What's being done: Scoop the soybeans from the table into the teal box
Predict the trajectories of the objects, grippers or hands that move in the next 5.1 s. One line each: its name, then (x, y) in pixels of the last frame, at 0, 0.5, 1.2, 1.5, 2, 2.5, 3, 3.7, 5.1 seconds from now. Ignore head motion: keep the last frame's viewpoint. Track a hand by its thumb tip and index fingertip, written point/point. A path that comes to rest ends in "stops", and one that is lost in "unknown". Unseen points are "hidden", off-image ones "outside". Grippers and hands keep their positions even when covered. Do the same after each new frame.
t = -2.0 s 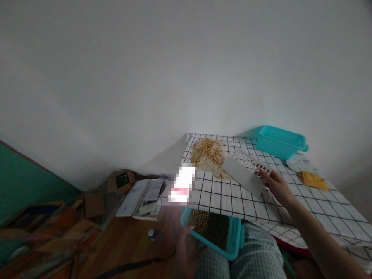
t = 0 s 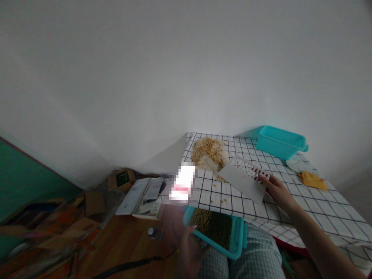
white slotted plastic divider: (245, 178) (245, 179) (243, 180) (246, 180) (244, 183) (243, 182) (240, 185) (236, 189) (228, 204)
right hand: (257, 173)/(255, 178) (258, 174)/(254, 177) (256, 175)/(252, 178) (258, 175)/(257, 179) (255, 178)/(255, 181) (253, 178)/(253, 180) (253, 178)/(250, 182) (249, 181)/(247, 185) (241, 193)/(237, 200)

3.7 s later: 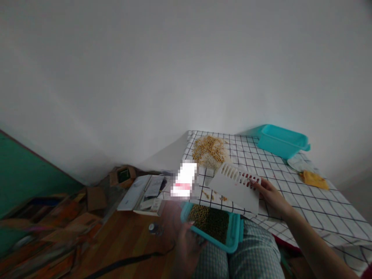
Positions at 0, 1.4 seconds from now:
white slotted plastic divider: (236, 187) (227, 202)
right hand: (249, 180)/(247, 183) (241, 191)/(237, 197)

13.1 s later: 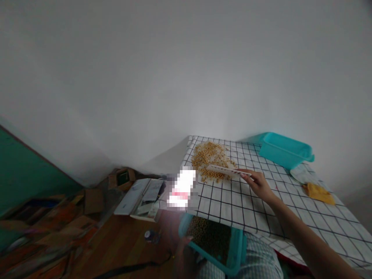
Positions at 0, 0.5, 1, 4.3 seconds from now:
white slotted plastic divider: (230, 170) (228, 176) (232, 180) (210, 208)
right hand: (241, 174)/(233, 174) (239, 178)/(232, 177) (246, 186)/(238, 183) (217, 211)/(217, 195)

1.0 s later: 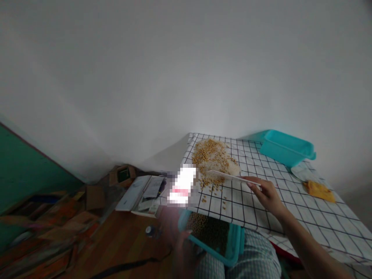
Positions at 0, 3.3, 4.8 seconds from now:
white slotted plastic divider: (232, 177) (211, 205) (211, 205)
right hand: (247, 183)/(238, 181) (217, 208)/(217, 192) (219, 208)/(219, 193)

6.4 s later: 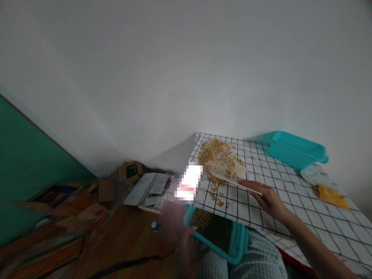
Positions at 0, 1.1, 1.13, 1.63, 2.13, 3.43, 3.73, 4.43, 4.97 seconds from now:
white slotted plastic divider: (232, 182) (230, 201) (230, 203) (235, 198) (243, 209) (231, 220) (225, 222) (243, 211) (250, 223)
right hand: (248, 189)/(236, 185) (248, 211)/(232, 204) (249, 212)/(232, 205) (254, 210)/(238, 199) (266, 225)/(248, 211) (258, 244)/(233, 222) (247, 246)/(226, 222) (265, 229)/(248, 212) (276, 244)/(257, 222)

